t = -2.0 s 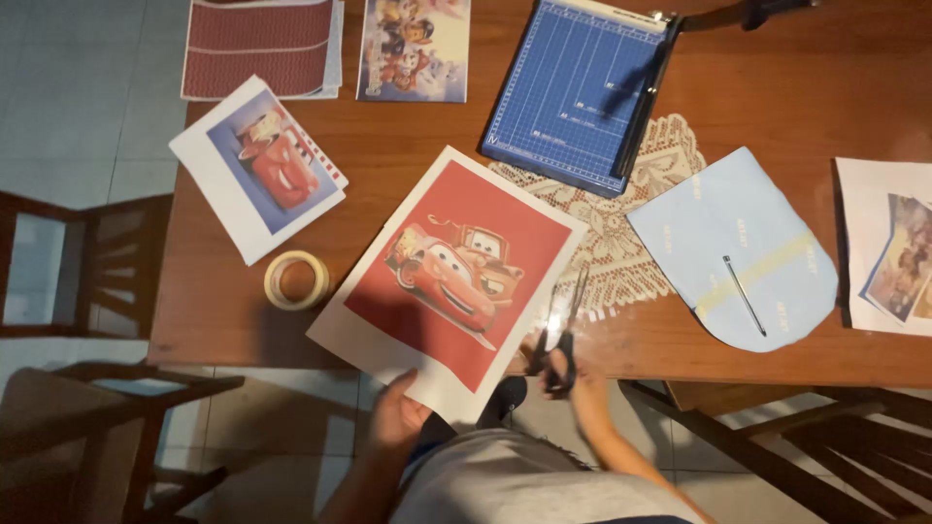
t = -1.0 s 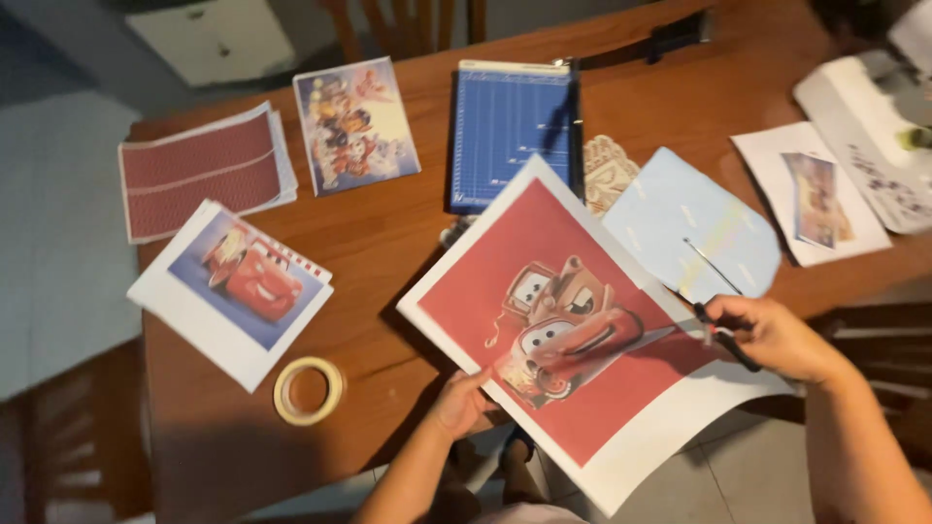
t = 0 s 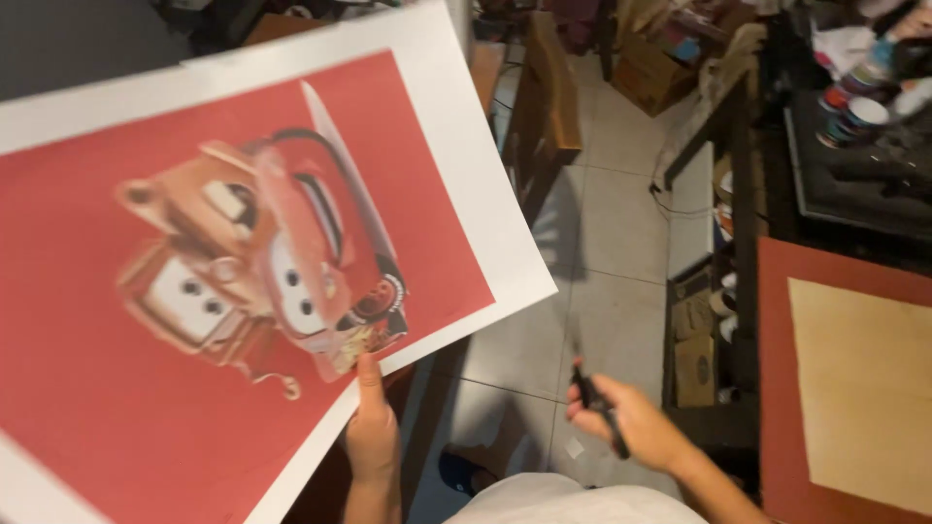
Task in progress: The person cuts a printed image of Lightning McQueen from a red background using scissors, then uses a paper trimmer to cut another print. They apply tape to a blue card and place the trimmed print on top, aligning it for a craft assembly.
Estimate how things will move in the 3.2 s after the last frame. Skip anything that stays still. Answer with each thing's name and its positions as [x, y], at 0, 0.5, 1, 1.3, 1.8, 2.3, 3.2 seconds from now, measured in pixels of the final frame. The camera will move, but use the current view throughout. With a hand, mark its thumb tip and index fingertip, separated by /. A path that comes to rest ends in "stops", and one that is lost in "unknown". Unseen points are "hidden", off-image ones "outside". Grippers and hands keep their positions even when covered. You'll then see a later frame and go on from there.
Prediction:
red Cars print: [218, 269] [355, 305] [376, 303] [384, 301] [361, 295] [355, 288] [365, 293]
black-handled scissors: [587, 386] [664, 448] [696, 451] [699, 440] [690, 428] [671, 414] [685, 408]
left hand: [365, 359]/[381, 365] [499, 434]/[476, 397] [529, 438]/[498, 396] [544, 435]/[481, 389] [521, 430]/[452, 391] [519, 427]/[443, 382] [521, 431]/[483, 386]
right hand: [574, 417]/[571, 400] [646, 492]/[659, 479] [681, 500]/[685, 479] [684, 493]/[691, 473] [673, 479]/[697, 481] [652, 463]/[704, 479] [666, 438]/[692, 462]

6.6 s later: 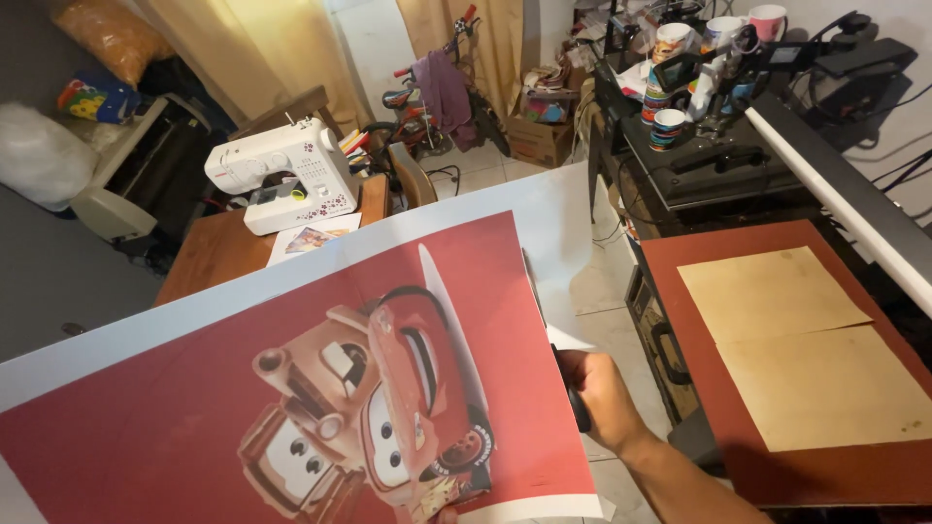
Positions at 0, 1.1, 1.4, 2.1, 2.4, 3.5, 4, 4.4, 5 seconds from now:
red Cars print: hidden hidden [273, 362] [388, 390] [397, 408] [256, 381] [258, 385] [259, 383] [241, 378]
black-handled scissors: [559, 361] [583, 356] [548, 352] [559, 281] [548, 307] [562, 441] [557, 437] [557, 435] [557, 428]
right hand: [536, 393]/[525, 385] [539, 347]/[556, 362] [538, 391]/[548, 393] [538, 331]/[544, 326] [521, 358]/[558, 357] [576, 491]/[578, 481] [571, 490]/[574, 477] [570, 487]/[573, 474] [563, 485]/[591, 478]

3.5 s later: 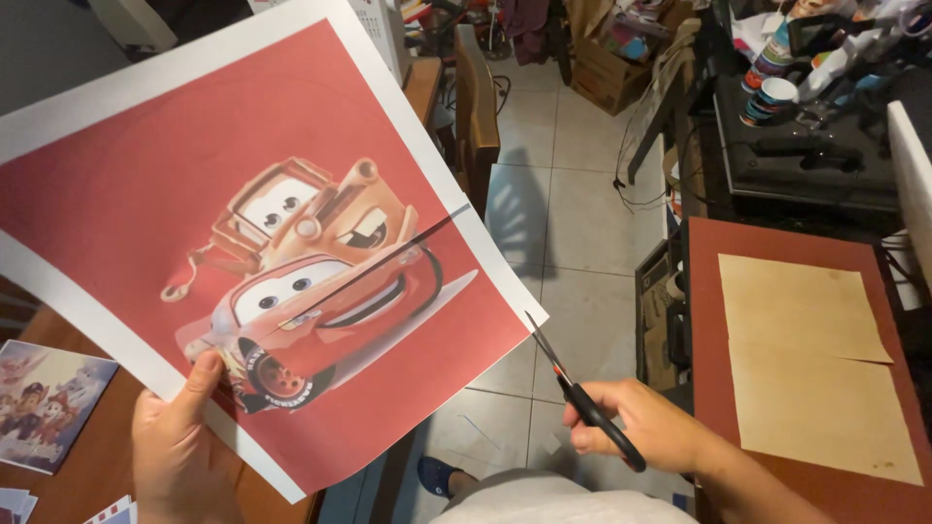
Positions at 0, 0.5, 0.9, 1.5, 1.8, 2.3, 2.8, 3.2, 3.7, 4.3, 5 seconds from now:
red Cars print: [277, 240] [277, 245] [279, 243] [260, 232] [255, 232] [269, 247] [286, 250] [279, 255] [312, 262] [311, 271] [336, 281]
left hand: [213, 349]/[214, 342] [213, 355]/[210, 333] [216, 352]/[218, 327] [204, 355]/[191, 320] [200, 354]/[190, 328] [225, 365]/[214, 337] [225, 375]/[225, 382] [220, 378]/[210, 381] [249, 382]/[224, 444] [251, 390]/[234, 463] [267, 395]/[250, 389]
right hand: [572, 439]/[575, 431] [568, 437]/[572, 425] [568, 435]/[572, 423] [560, 430]/[591, 432] [560, 429]/[599, 434] [557, 426]/[597, 426] [556, 429]/[589, 429] [552, 423]/[590, 434] [585, 432]/[581, 427] [578, 427]/[587, 431] [574, 413]/[606, 419]

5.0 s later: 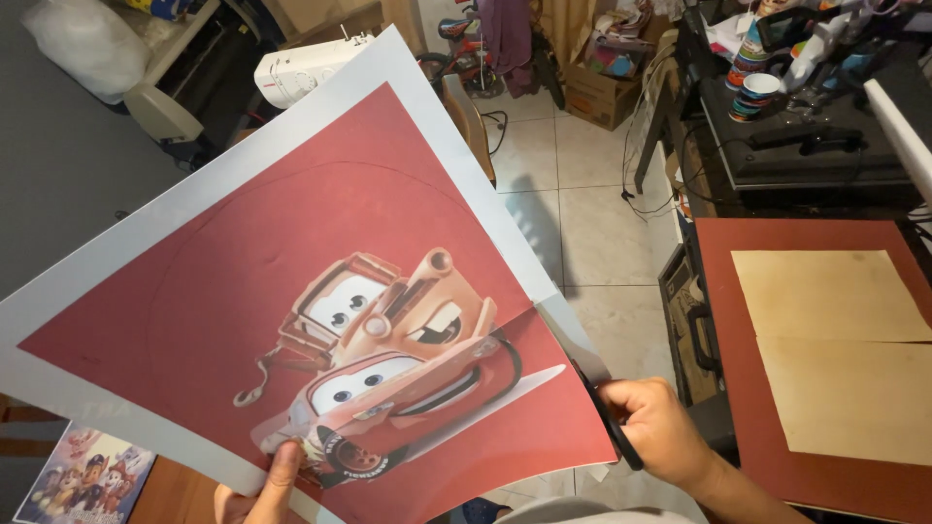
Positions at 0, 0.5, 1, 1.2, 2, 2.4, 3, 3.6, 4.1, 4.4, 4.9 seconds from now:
red Cars print: [347, 327] [353, 318] [365, 325] [371, 327] [373, 337] [395, 331] [412, 346] [411, 337] [436, 345] stops
black-handled scissors: [596, 397] [606, 399] [610, 400] [606, 397] [604, 397] [609, 381] [609, 371] [605, 346] [621, 332] [623, 333] [626, 321]
left hand: [292, 442]/[277, 438] [304, 436]/[291, 445] [324, 460]/[307, 449] [324, 453]/[297, 446] [316, 451]/[293, 456] [338, 449]/[334, 455] [346, 448]/[340, 472] [341, 446]/[334, 473] [349, 435]/[352, 456] [347, 433]/[347, 459] [350, 436]/[350, 448]
right hand: [591, 430]/[623, 433] [588, 426]/[615, 430] [584, 428]/[598, 426] [583, 420]/[593, 425] [586, 422]/[593, 423] [585, 415]/[582, 408] [589, 404]/[582, 383] [603, 396]/[604, 395] [620, 376]/[605, 335] [623, 374]/[612, 352] [619, 363]/[641, 369]

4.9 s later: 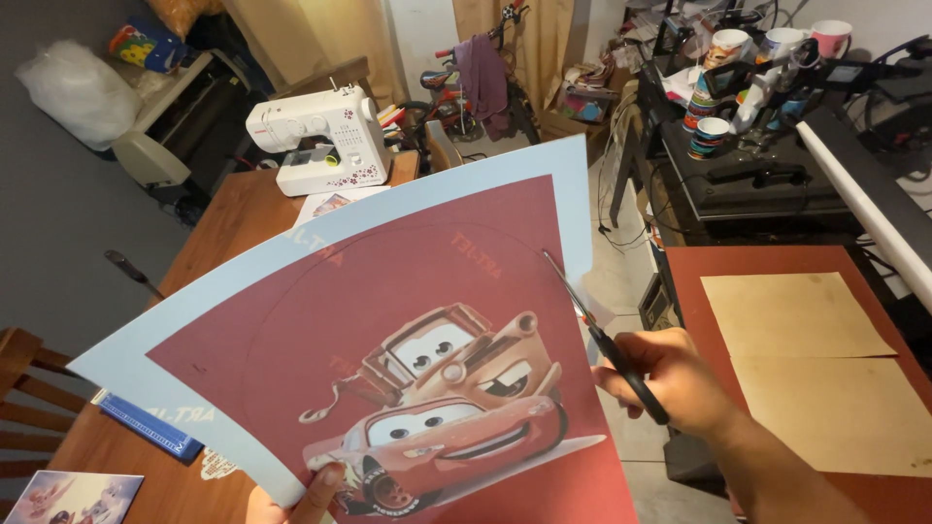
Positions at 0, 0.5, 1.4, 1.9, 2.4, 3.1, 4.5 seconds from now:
red Cars print: [422, 367] [438, 372] [449, 374] [455, 375] [471, 371] [480, 377] [496, 370]
black-handled scissors: [600, 338] [608, 327] [621, 312] [632, 306] [655, 301] [667, 289] [681, 271]
left hand: [338, 468]/[338, 480] [347, 460]/[351, 452] [353, 450]/[361, 427] [359, 443]/[366, 412] [372, 435]/[390, 418] [372, 431]/[391, 411] [379, 416]/[401, 414]
right hand: [596, 378]/[617, 383] [599, 369]/[628, 378] [619, 357]/[651, 359] [631, 350]/[667, 352] [672, 343]/[682, 347] [680, 328]/[702, 321] [694, 305]/[676, 297]

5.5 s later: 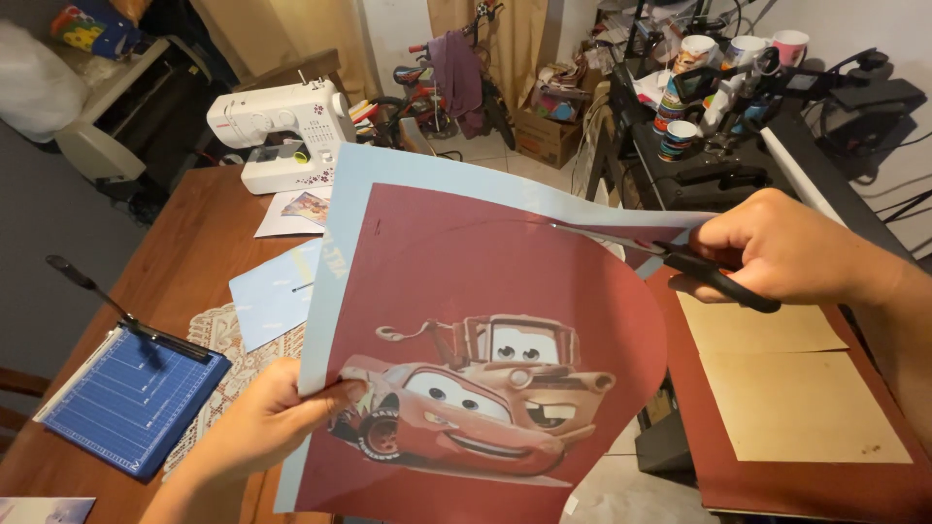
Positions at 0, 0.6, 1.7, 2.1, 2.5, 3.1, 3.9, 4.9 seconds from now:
red Cars print: [481, 357] [482, 357] [503, 367] [517, 313] [413, 254] [418, 343] [397, 341] [357, 349]
black-handled scissors: [673, 258] [673, 257] [671, 258] [702, 248] [682, 327] [566, 388] [538, 378] [543, 374]
left hand: [358, 387]/[344, 415] [362, 382]/[313, 406] [390, 384]/[362, 406] [310, 410]/[339, 393] [358, 426]/[370, 427] [379, 447]/[375, 419] [352, 419]/[350, 407] [300, 449]/[300, 435]
right hand: [684, 292]/[735, 281] [688, 292]/[719, 292] [690, 290]/[732, 283] [718, 288]/[714, 299] [611, 354]/[621, 338] [540, 389]/[543, 401] [516, 390]/[516, 397] [523, 407]/[526, 413]

